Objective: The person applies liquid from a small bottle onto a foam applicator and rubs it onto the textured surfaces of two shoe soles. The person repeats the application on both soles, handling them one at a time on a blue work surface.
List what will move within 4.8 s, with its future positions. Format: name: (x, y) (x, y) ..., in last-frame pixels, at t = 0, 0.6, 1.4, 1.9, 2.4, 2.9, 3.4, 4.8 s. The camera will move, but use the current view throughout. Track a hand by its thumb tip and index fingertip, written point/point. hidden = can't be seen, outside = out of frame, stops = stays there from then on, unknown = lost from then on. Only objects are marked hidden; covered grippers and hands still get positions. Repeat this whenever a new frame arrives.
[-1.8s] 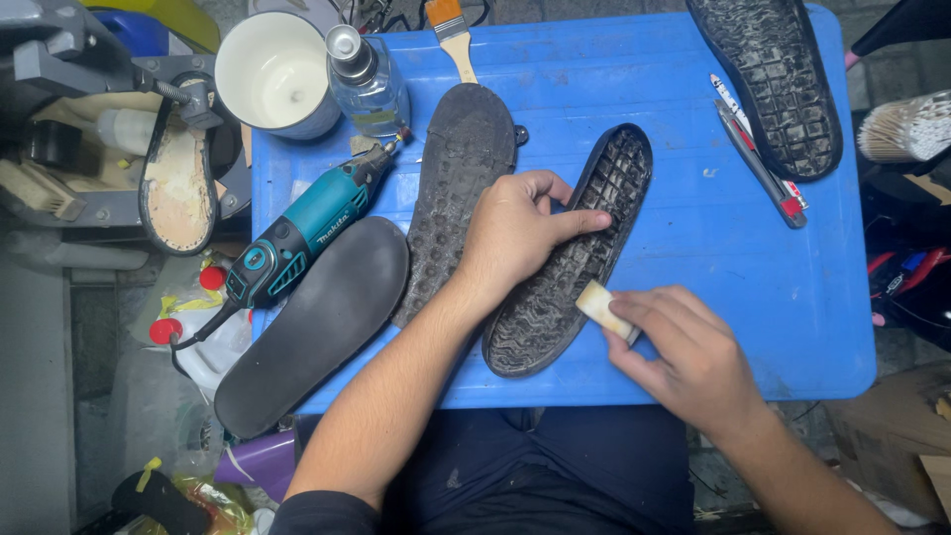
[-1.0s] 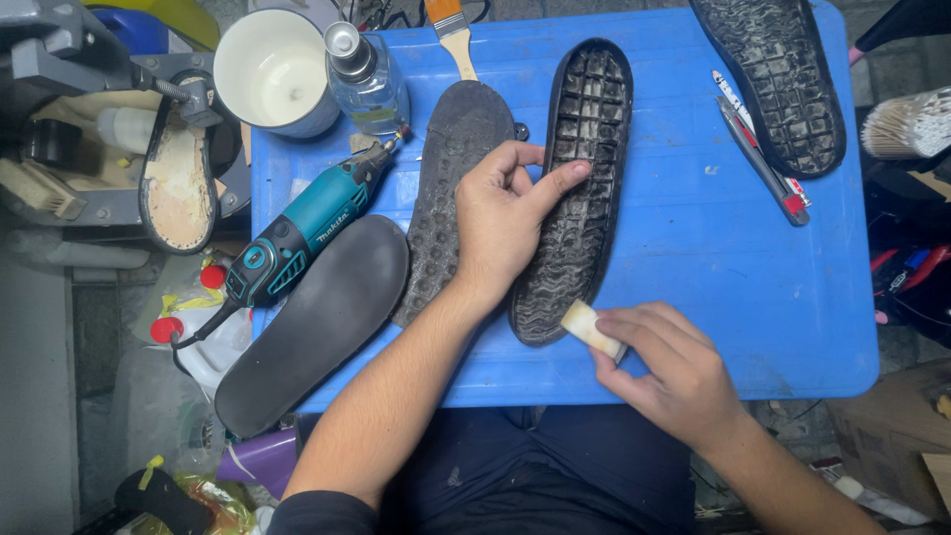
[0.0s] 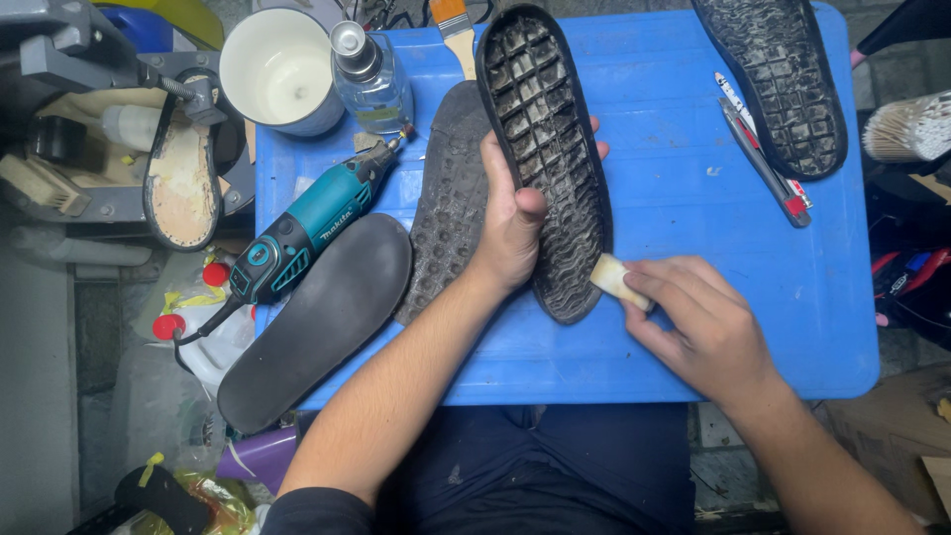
black grid-textured shoe sole: (553, 160) (528, 168) (504, 203) (507, 210) (511, 213) (511, 213) (523, 195) (620, 106)
pale foam applicator: (620, 281) (623, 279) (629, 270) (636, 261) (639, 261) (589, 287) (660, 232) (867, 161)
left hand: (527, 208)/(532, 113) (519, 253)/(549, 114) (520, 297)/(489, 120) (524, 314)/(498, 125) (530, 322)/(504, 129) (523, 323)/(491, 132) (523, 255)/(524, 126) (650, 148)/(705, 100)
right hand: (625, 304)/(633, 275) (629, 302)/(637, 276) (631, 289)/(644, 265) (641, 283)/(651, 261) (641, 282)/(651, 259) (595, 301)/(604, 284) (692, 244)/(696, 224) (890, 190)/(884, 179)

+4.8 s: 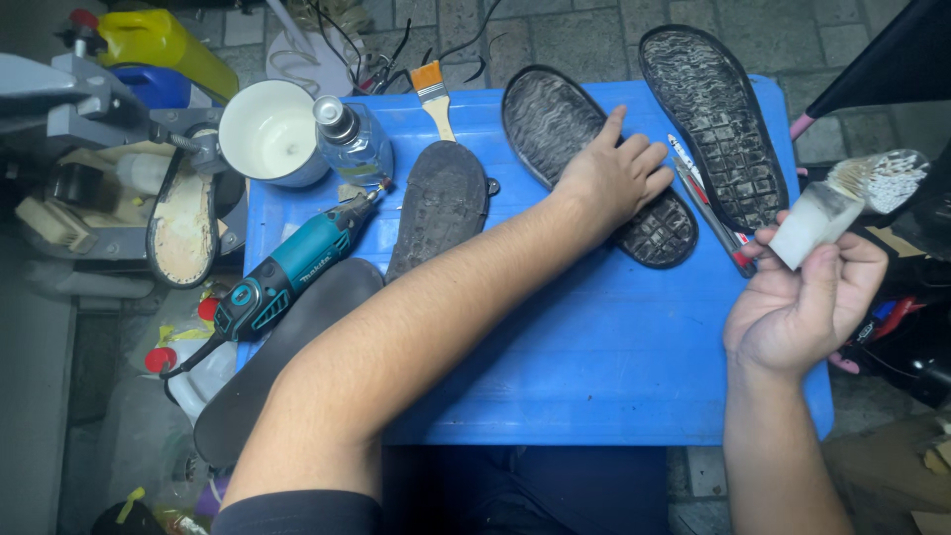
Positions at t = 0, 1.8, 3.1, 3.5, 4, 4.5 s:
pale foam applicator: (811, 226) (265, 512) (502, 355) (506, 355) stops
left hand: (626, 204)/(674, 165) (250, 528)/(278, 462) (489, 370)/(488, 345) (491, 368)/(495, 343) stops
right hand: (832, 252)/(828, 242) outside (621, 360)/(616, 317) stops

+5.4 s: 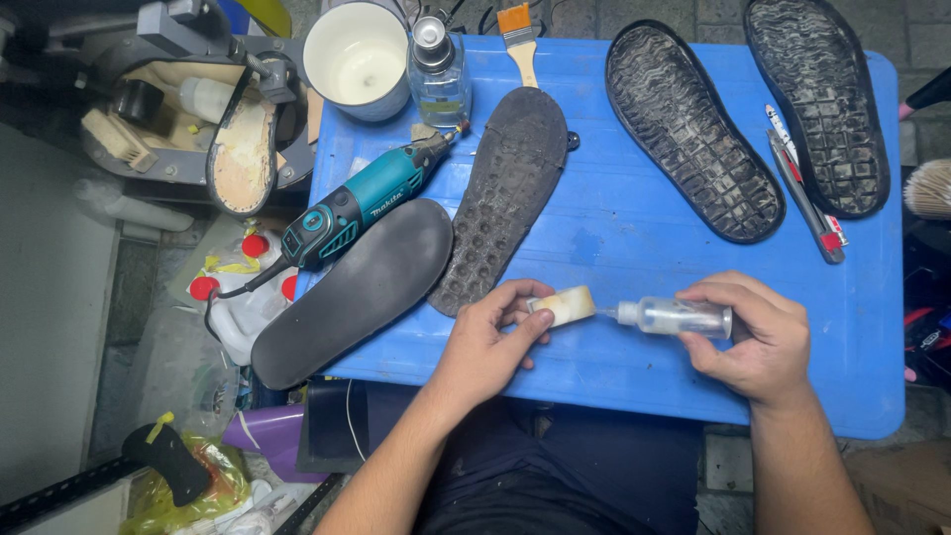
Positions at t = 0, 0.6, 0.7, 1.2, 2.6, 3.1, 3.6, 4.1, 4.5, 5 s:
pale foam applicator: (565, 306) (566, 308) (566, 309) (565, 308) (564, 309) (553, 318) (524, 318) (524, 346) (551, 326) (633, 314)
small clear needle-tip bottle: (675, 317) (674, 313) (674, 312) (675, 315) (671, 314) (670, 260) hidden hidden hidden hidden
left hand: (550, 316)/(552, 294) (552, 317)/(554, 297) (552, 317)/(554, 297) (552, 317)/(554, 297) (549, 317)/(551, 297) (538, 332)/(539, 305) (524, 362)/(514, 307) (524, 384)/(515, 340) (564, 365)/(532, 331) (635, 368)/(606, 332)
right hand: (679, 328)/(690, 293) (679, 323)/(689, 289) (679, 322)/(689, 289) (679, 325)/(690, 292) (674, 324)/(685, 288) (674, 297)/(682, 246) unknown

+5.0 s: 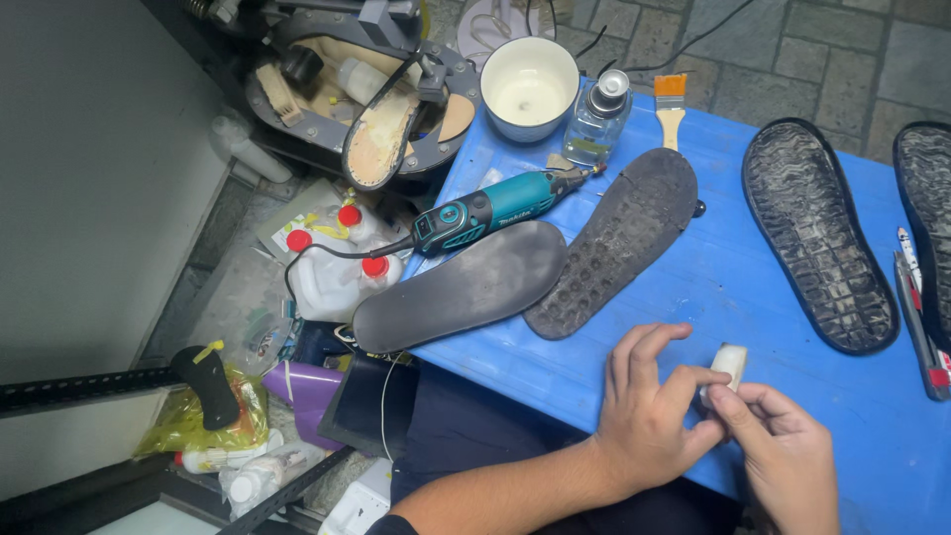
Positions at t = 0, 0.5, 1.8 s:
pale foam applicator: (724, 372) (778, 314) (813, 286)
smooth black insole: (461, 287) (491, 276) (726, 297)
left hand: (728, 417)/(713, 376) (481, 338)/(460, 282) (695, 336)/(682, 303)
right hand: (726, 397)/(713, 389) (770, 349)/(778, 315) (803, 309)/(832, 288)

